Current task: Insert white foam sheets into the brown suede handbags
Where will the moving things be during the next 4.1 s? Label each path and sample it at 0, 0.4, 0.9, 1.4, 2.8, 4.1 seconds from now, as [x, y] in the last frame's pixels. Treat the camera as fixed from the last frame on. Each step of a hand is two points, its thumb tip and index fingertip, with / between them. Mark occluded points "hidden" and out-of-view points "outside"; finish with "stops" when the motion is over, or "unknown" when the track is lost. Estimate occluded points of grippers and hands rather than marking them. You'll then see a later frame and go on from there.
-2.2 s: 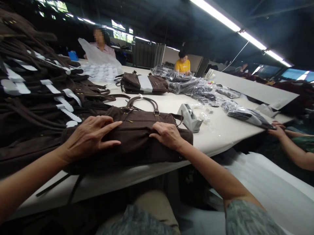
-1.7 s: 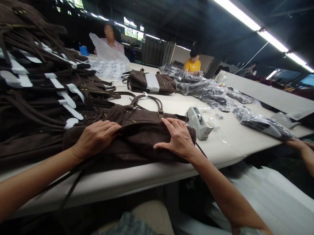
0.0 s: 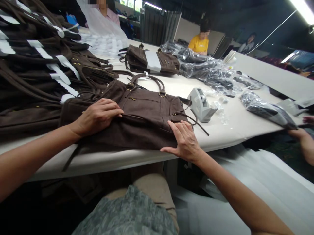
brown suede handbag: [138, 117] [137, 108] [134, 113] [133, 115] [138, 98] [124, 37]
left hand: [116, 115]/[123, 117] [116, 101]/[115, 96] [101, 118]/[114, 122] [93, 144]/[112, 138] [88, 59]/[90, 53] [27, 9]/[63, 24]
right hand: [162, 148]/[167, 122] [173, 107]/[171, 102] [181, 117]/[176, 119] [181, 134]/[174, 133] [168, 137]/[175, 114] [208, 72]/[200, 63]

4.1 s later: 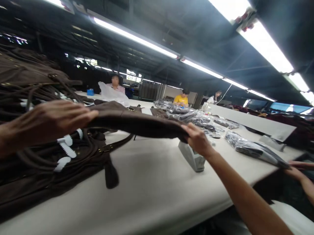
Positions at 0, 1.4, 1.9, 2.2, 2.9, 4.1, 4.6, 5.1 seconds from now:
brown suede handbag: [130, 123] [129, 173] [134, 173] [132, 172] [123, 175] [140, 160] [142, 158] [143, 158]
right hand: [188, 134]/[180, 128] [175, 200]/[164, 195] [185, 207]/[178, 194] [182, 167]/[181, 161] [171, 164]/[171, 168] [171, 159]/[169, 155] [170, 150]/[171, 152] [169, 158]/[171, 159]

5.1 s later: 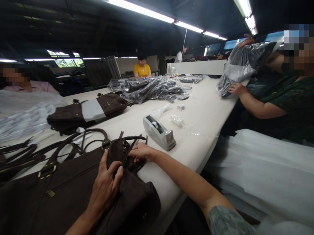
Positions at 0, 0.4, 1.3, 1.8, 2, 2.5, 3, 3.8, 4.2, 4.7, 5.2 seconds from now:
brown suede handbag: [71, 195] [70, 196] [72, 201] [74, 203] [75, 203] [74, 202] [76, 200] [76, 199] [77, 202] [75, 206] [72, 213]
left hand: [122, 168]/[123, 166] [126, 169]/[127, 165] [139, 175]/[144, 161] [136, 174]/[147, 167] [140, 174]/[146, 172] [127, 169]/[133, 170] [136, 165]/[144, 168] [137, 164]/[141, 157] [139, 170]/[143, 173] [146, 175]/[149, 159] [141, 177]/[141, 171]
right hand: [130, 156]/[131, 157] [129, 149]/[129, 147] [148, 148]/[145, 146] [152, 177]/[145, 180] [154, 184]/[150, 170] [150, 204]/[153, 180] [163, 204]/[153, 200] [146, 167]/[149, 161] [144, 163]/[146, 164] [147, 149]/[147, 157] [131, 148]/[133, 149]

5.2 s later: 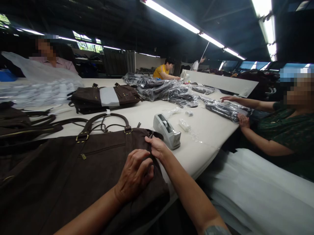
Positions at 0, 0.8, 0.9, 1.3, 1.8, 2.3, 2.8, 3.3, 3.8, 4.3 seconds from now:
brown suede handbag: [91, 178] [94, 173] [92, 174] [93, 170] [99, 169] [97, 172] [97, 173] [101, 172] [100, 179] [95, 176]
left hand: [150, 164]/[152, 159] [152, 164]/[150, 147] [153, 164]/[150, 147] [151, 164]/[147, 147] [150, 166]/[149, 149] [152, 172]/[160, 155] [152, 174]/[162, 161] [155, 178]/[166, 175] [159, 226]/[174, 193] [158, 205]/[170, 176]
right hand: [141, 138]/[143, 140] [146, 133]/[144, 138] [146, 136]/[143, 140] [143, 141]/[143, 138] [142, 133]/[141, 132] [146, 134]/[148, 137] [142, 135]/[147, 140] [144, 135]/[146, 138] [145, 138]/[147, 137] [147, 133]/[147, 133]

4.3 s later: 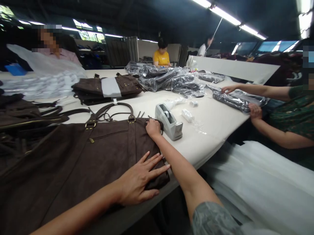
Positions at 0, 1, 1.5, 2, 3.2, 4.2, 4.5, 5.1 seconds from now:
brown suede handbag: [96, 163] [103, 171] [86, 180] [102, 171] [52, 189] [44, 184] [47, 188] [37, 194]
left hand: [155, 192]/[169, 166] [92, 189]/[92, 169] [54, 207]/[47, 187] [56, 199]/[54, 181] [26, 225]/[30, 204] outside outside [11, 210]/[16, 218]
right hand: [148, 123]/[148, 124] [134, 169]/[138, 150] unknown

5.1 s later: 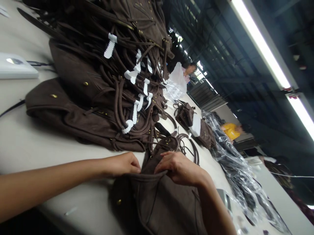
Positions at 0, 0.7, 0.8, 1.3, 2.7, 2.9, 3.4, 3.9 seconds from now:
brown suede handbag: [167, 196] [166, 196] [166, 197] [165, 197] [162, 190] [164, 194] [162, 193] [163, 186]
left hand: [141, 173]/[135, 178] [142, 165]/[135, 166] [141, 163]/[135, 165] [133, 165]/[139, 161] [112, 207]/[130, 199] [124, 193]/[135, 181] [140, 183]/[138, 184] [142, 187]/[152, 169]
right hand: [172, 172]/[156, 179] [161, 177]/[154, 182] [159, 175]/[155, 179] [139, 168]/[139, 167] [152, 143]/[158, 147] [152, 141]/[155, 145] [168, 134]/[166, 141] [164, 140]/[165, 142]

